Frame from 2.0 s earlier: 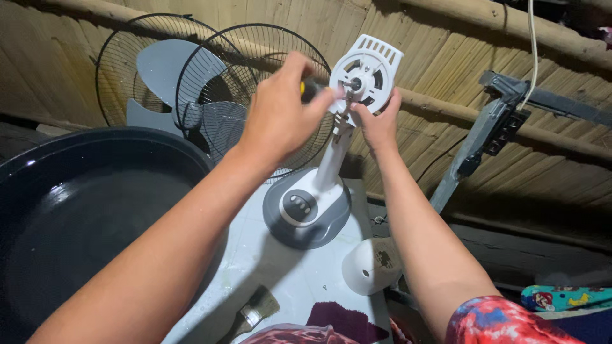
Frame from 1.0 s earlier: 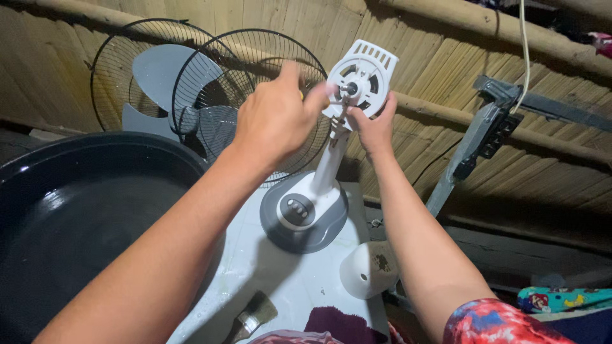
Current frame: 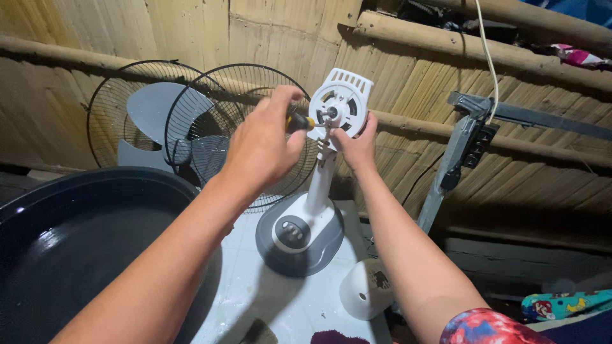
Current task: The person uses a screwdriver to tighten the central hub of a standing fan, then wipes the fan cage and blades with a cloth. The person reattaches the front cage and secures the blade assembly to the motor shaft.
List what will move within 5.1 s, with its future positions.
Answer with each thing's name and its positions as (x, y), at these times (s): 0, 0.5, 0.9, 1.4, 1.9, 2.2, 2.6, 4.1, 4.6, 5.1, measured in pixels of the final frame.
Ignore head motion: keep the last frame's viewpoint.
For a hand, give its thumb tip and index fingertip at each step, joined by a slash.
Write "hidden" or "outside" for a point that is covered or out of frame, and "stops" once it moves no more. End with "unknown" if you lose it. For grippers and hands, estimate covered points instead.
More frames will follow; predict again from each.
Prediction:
black and yellow screwdriver: (306, 122) (298, 138) (300, 135) (263, 220) (246, 291) (243, 283) (266, 207) (281, 129) stops
white fan motor head: (340, 105) (338, 108) (337, 110) (322, 112) stops
left hand: (306, 122)/(294, 98) (293, 134)/(288, 143) (292, 147)/(292, 138) (257, 227)/(256, 222) (242, 302)/(240, 293) (240, 294)/(241, 286) (260, 222)/(261, 203) (272, 138)/(278, 122) stops
right hand: (333, 131)/(364, 110) (331, 134)/(360, 111) (331, 136)/(355, 111) (341, 175)/(353, 168) (319, 287)/(322, 280) (316, 270)/(317, 270) (331, 183)/(330, 176) (352, 122)/(353, 117) (350, 117)/(350, 117) (346, 120)/(346, 120)

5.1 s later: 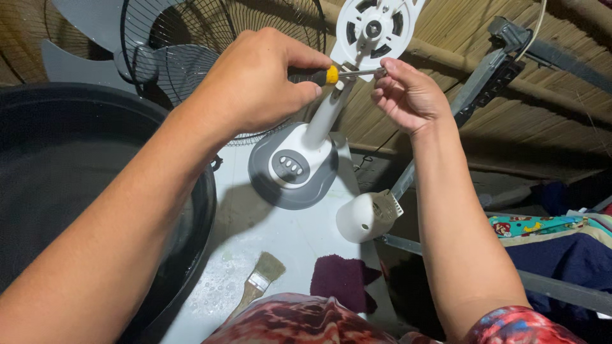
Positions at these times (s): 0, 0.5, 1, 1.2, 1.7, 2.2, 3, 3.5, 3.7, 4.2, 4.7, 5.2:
black and yellow screwdriver: (331, 75) (335, 80) (339, 69) (342, 63) (366, 56) (406, 53) (415, 61) (457, 67) (423, 60) (391, 64) (386, 74) (387, 61)
white fan motor head: (376, 30) (376, 30) (376, 30) (376, 30) (376, 30) (396, 33) (399, 32) (405, 32) (403, 32) (403, 36) stops
small metal screw: (382, 71) (385, 53) (377, 43) (379, 41) (393, 49) (438, 65) (461, 71) (475, 75) (459, 71) (430, 64) (424, 62) (420, 61)
left hand: (312, 91)/(325, 60) (328, 85)/(331, 78) (334, 77)/(331, 68) (339, 69)/(333, 60) (364, 56)/(350, 66) (410, 58)/(402, 25) (421, 79)/(400, 46) (461, 74)/(468, 29) (435, 68)/(402, 42) (395, 64)/(383, 65) (388, 84)/(370, 81) (381, 67)/(371, 59)
right hand: (389, 63)/(386, 62) (392, 46)/(389, 52) (381, 45)/(376, 48) (387, 45)/(384, 55) (380, 54)/(398, 15) (379, 55)/(403, 22) (387, 51)/(404, 27) (385, 51)/(404, 26) (385, 56)/(404, 29) stops

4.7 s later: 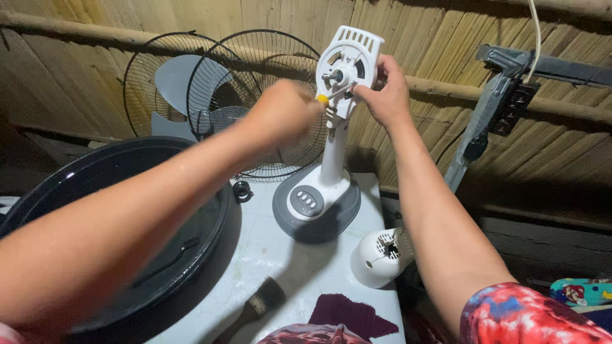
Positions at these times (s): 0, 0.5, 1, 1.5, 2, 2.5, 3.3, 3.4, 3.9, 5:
black and yellow screwdriver: (321, 99) (322, 89) (332, 84) (324, 88) (325, 90) (325, 88) (334, 85) (335, 84) (346, 91) (331, 88)
left hand: (322, 106)/(311, 106) (315, 94)/(310, 91) (313, 87)/(311, 74) (315, 94)/(309, 82) (312, 80)/(311, 84) (310, 65)/(314, 82) (326, 90)/(324, 82) (330, 87)/(323, 74) (341, 93)/(332, 77) (314, 106)/(318, 102)

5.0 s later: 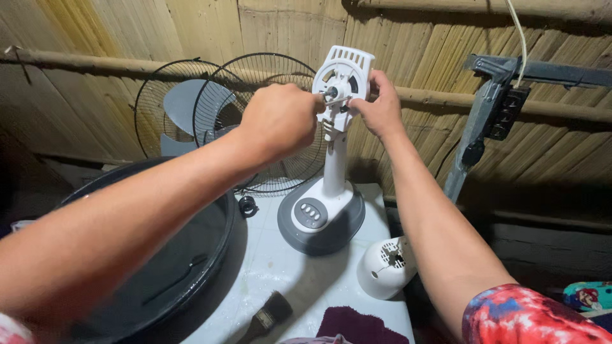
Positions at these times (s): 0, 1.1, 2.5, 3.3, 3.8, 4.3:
black and yellow screwdriver: (320, 103) (279, 245) (255, 121) (261, 107) (270, 109) (265, 101)
small metal screw: hidden hidden (325, 110) (332, 96) (335, 92) (335, 86)
left hand: (306, 120)/(310, 116) (276, 254)/(276, 240) (252, 133)/(252, 118) (258, 115)/(259, 103) (265, 114)/(267, 108) (261, 111)/(264, 101)
right hand: (351, 104)/(360, 78) (334, 275)/(340, 271) (328, 105)/(325, 102) (338, 92)/(332, 86) (341, 93)/(334, 85) (340, 88)/(332, 82)

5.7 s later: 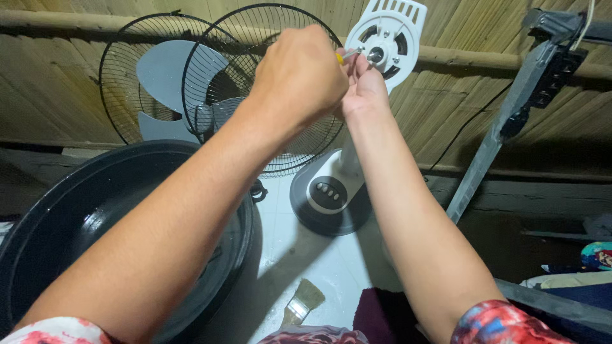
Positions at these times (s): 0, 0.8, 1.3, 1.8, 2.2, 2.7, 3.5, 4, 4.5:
black and yellow screwdriver: (339, 58) (346, 65) (356, 58) (345, 50) (361, 54) (357, 45) (353, 45) (350, 46) (337, 55)
white fan motor head: (384, 48) (395, 51) stops
small metal screw: (361, 51) (374, 57) (373, 55) (382, 56) (389, 55) (388, 55) (386, 54) (389, 53) (380, 54)
left hand: (339, 63)/(320, 63) (342, 65)/(329, 71) (340, 56)/(323, 57) (333, 23)/(312, 19) (360, 46)/(338, 26) (351, 50)/(328, 11) (344, 33)/(314, 1) (342, 55)/(317, 10) (329, 35)/(293, 18)
right hand: (360, 55)/(348, 53) (375, 74)/(405, 26) (377, 74)/(396, 41) (375, 74)/(397, 41) (376, 70)/(398, 40) stops

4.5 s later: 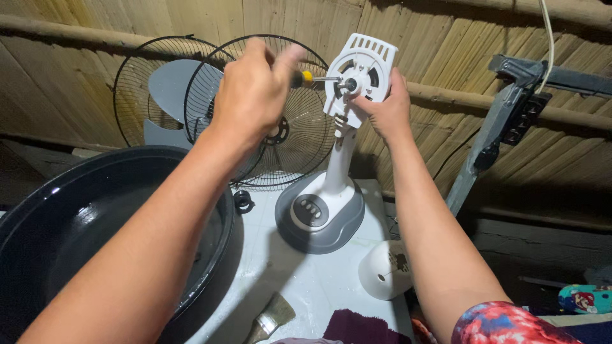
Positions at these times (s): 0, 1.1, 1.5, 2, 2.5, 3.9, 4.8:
black and yellow screwdriver: (305, 77) (298, 91) (296, 91) (303, 86) (296, 81) (313, 81) (299, 85)
left hand: (297, 60)/(270, 45) (290, 82)/(283, 93) (292, 77)/(284, 94) (302, 77)/(296, 91) (284, 65)/(286, 76) (306, 87)/(294, 66) (300, 89)/(289, 93)

